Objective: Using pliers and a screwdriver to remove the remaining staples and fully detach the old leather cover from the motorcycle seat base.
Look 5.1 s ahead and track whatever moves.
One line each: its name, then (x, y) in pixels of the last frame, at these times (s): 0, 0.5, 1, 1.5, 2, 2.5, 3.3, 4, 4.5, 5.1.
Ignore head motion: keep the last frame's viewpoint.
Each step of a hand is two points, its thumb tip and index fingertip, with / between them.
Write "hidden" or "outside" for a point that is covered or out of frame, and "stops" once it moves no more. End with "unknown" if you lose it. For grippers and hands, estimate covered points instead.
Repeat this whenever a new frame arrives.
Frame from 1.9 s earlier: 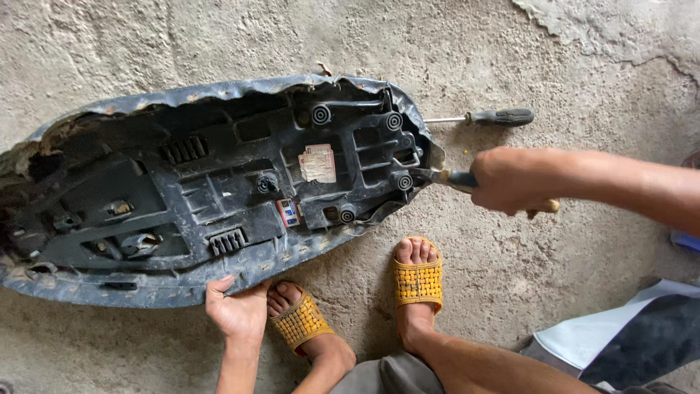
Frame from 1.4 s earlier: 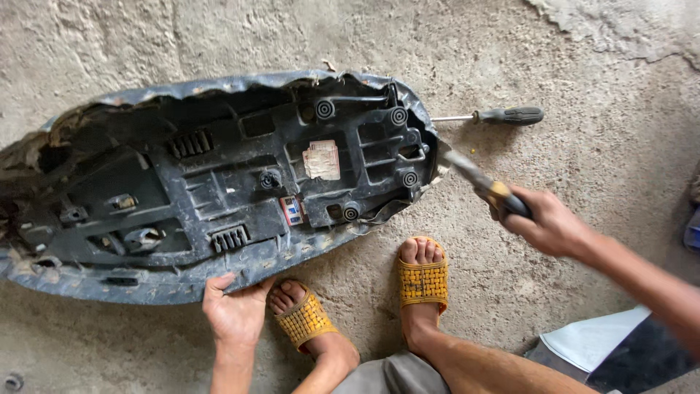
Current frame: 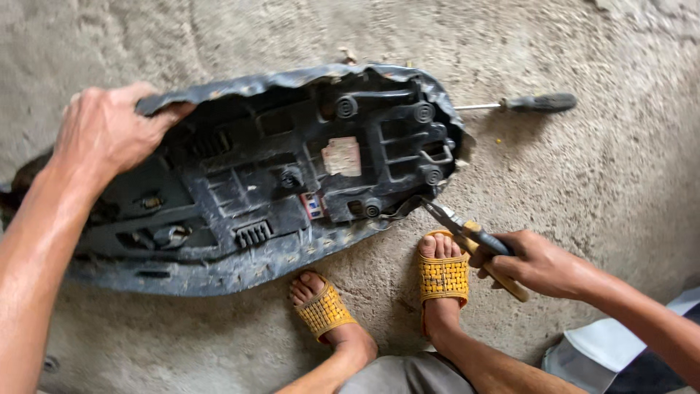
black motorcycle seat: (246, 181) (243, 193) (238, 194) (235, 188) (263, 181) (284, 181) (268, 195) (264, 163) (265, 166) (258, 174)
yellow and black pliers: (468, 235) (447, 203) (467, 211) (466, 242) (471, 175) (483, 199) (490, 207) (491, 234) (494, 220) (484, 190)
left hand: (191, 110)/(161, 106) (188, 130)/(162, 135) (187, 120)/(158, 125) (185, 103)/(159, 108) (164, 163)/(149, 137) (174, 188)/(166, 151) (272, 144)/(246, 108) (280, 96)/(285, 54) (280, 93)/(293, 55) (275, 102)/(284, 65)
right hand: (497, 270)/(477, 276) (457, 229)/(463, 250) (492, 248)/(490, 250) (474, 274)/(479, 271) (485, 215)/(480, 214) (491, 239)/(494, 241) (501, 249)/(500, 251) (497, 277)/(501, 277) (512, 258)/(499, 263) (514, 221)/(524, 216)

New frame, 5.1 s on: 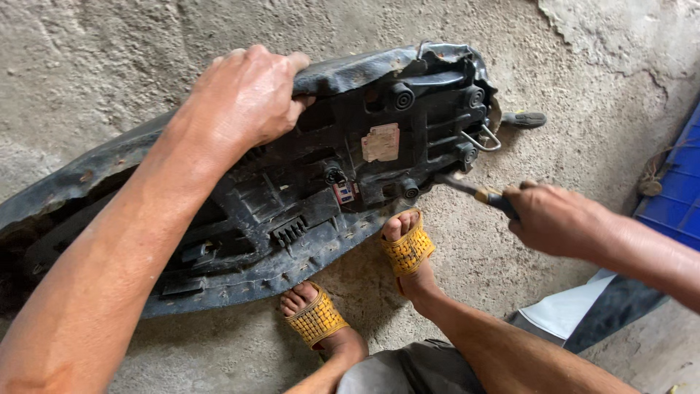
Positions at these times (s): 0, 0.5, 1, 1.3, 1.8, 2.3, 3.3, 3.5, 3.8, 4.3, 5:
black motorcycle seat: (273, 184) (277, 180) (276, 181) (276, 179) (277, 176) (277, 179) (264, 198) stops
yellow and black pliers: (481, 196) (469, 199) (473, 203) (474, 213) (495, 220) (479, 208) (463, 198) (459, 193) (463, 193) (451, 229) (462, 225)
left hand: (298, 107)/(305, 66) (297, 103)/(304, 63) (303, 102)/(304, 59) (303, 102)/(308, 61) (301, 99)/(305, 65) (296, 101)/(297, 57) (285, 135)/(275, 88) (286, 133)/(281, 84) (286, 133)/(281, 83) (272, 120)/(286, 65) (271, 116)/(291, 65)
right hand: (510, 224)/(516, 219) (497, 222)/(497, 221) (493, 235)/(499, 240) (485, 248)/(491, 249) (498, 255)/(493, 251) (481, 241)/(465, 238) (493, 214)/(483, 232) (481, 209)/(485, 224) (477, 208)/(484, 222) (451, 259)/(456, 264) (476, 255)/(467, 260)

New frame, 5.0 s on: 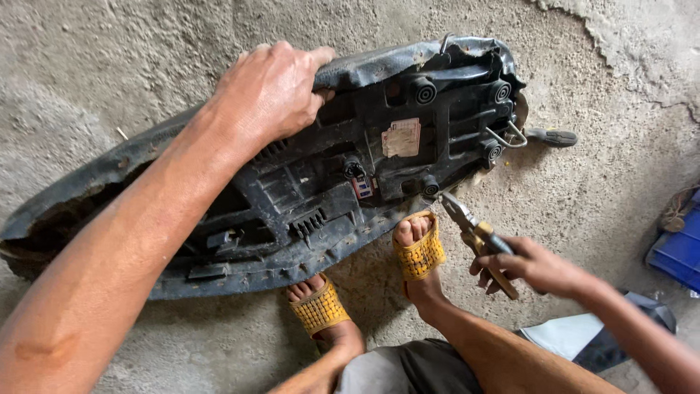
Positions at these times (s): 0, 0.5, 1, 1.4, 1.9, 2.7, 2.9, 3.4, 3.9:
black motorcycle seat: (288, 175) (284, 178) (288, 182) (290, 177) (287, 180) (288, 182) (285, 188) (288, 192) (283, 188)
yellow and black pliers: (477, 233) (480, 218) (474, 197) (466, 243) (469, 254) (482, 231) (500, 220) (469, 204) (476, 221)
left hand: (306, 99)/(332, 52) (316, 107)/(322, 74) (330, 111)/(319, 85) (328, 103)/(315, 78) (321, 102)/(311, 89) (326, 107)/(313, 84) (306, 85)/(316, 90) stops
right hand: (488, 265)/(477, 269) (503, 241)/(487, 271) (483, 206)/(483, 225) (464, 273)/(481, 290) (466, 286)/(481, 296) (489, 260)/(503, 254) (510, 254)/(533, 248) (501, 214)/(504, 222) (476, 243)/(492, 239)

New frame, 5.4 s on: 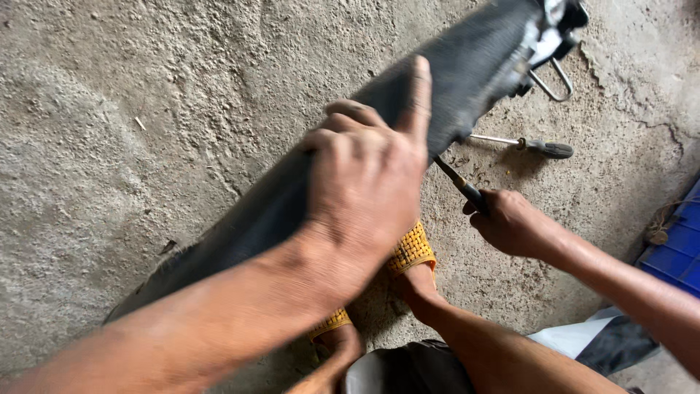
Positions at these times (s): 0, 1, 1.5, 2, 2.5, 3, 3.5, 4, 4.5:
black motorcycle seat: (366, 120) (343, 141) (348, 140) (346, 142) (337, 145) (310, 159) (316, 162) (339, 165) (334, 166)
yellow and black pliers: (466, 188) (489, 199) (464, 210) (464, 210) (464, 210) (464, 210) (464, 210) (469, 212) (454, 199)
black-handled screwdriver: (532, 146) (532, 146) (531, 139) (482, 219) (468, 207) (464, 191) (494, 188) (527, 158) (527, 158)
left hand: (390, 158)/(425, 68) (311, 91)/(322, 3) (323, 119)/(322, 16) (321, 119)/(321, 17) (304, 97)/(301, 15) (259, 109)/(247, 27) (257, 112)/(240, 30) (306, 142)/(285, 42) (295, 137)/(268, 33)
right hand: (479, 222)/(466, 217) (501, 233)/(497, 229) (531, 165)/(543, 133) (475, 246)/(484, 220) (465, 228)/(462, 209) (468, 208)/(462, 191) (488, 204)/(491, 183) (468, 245)/(487, 208) (449, 230)/(443, 240)

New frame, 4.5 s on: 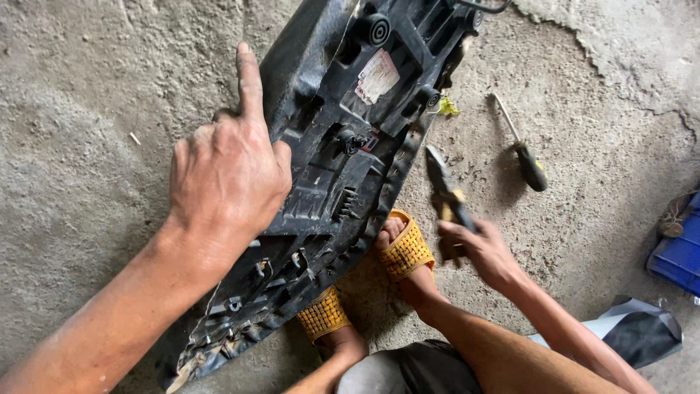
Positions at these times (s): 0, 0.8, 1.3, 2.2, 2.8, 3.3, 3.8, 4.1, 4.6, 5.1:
yellow and black pliers: (451, 200) (424, 187) (428, 205) (410, 212) (421, 214) (447, 214) (403, 224) (408, 223) (454, 215) (420, 239)
left hand: (277, 149)/(242, 51) (259, 136)/(236, 48) (238, 120)/(221, 40) (265, 146)/(238, 62) (247, 125)/(229, 52) (261, 143)/(235, 65) (272, 150)/(245, 71) (266, 146)/(241, 68) (245, 132)/(227, 65) (280, 150)/(249, 72)
right hand: (445, 232)/(441, 241) (424, 202)/(415, 228) (427, 228)/(426, 229) (414, 237)/(402, 250) (422, 238)/(418, 242) (443, 236)/(425, 247) (405, 250)/(399, 267) (406, 241)/(400, 259) (447, 242)/(446, 258) (429, 267)/(422, 286)

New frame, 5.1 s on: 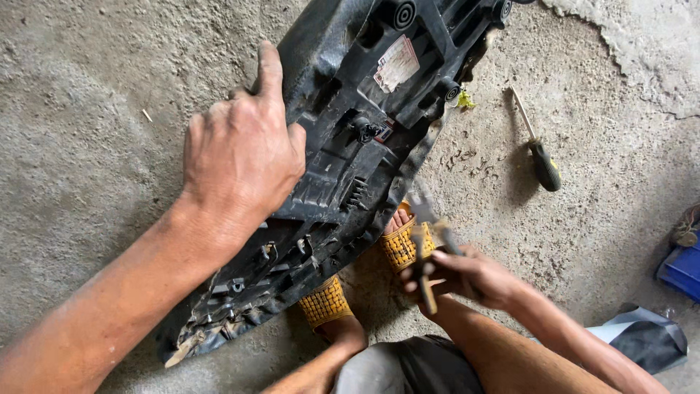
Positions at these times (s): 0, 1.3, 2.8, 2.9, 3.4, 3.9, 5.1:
black motorcycle seat: (328, 164) (296, 137) (327, 80) (322, 80) (310, 82) (328, 104) (362, 128)
yellow and black pliers: (429, 232) (463, 207) (447, 145) (455, 145) (465, 166) (464, 195) (452, 209)
black-handled screwdriver: (539, 153) (539, 153) (539, 153) (539, 153) (539, 153) (539, 153) (525, 161)
left hand: (293, 131)/(265, 47) (183, 117)/(199, 123) (252, 136)/(193, 4) (236, 126)/(177, 12) (210, 106)/(160, 14) (290, 145)/(242, 22) (365, 187)/(316, 53)
right hand: (436, 261)/(428, 280) (459, 236)/(445, 247) (422, 177)/(414, 193) (425, 175)/(421, 197) (445, 204)/(441, 219) (453, 223)/(437, 236) (513, 183)/(539, 152)

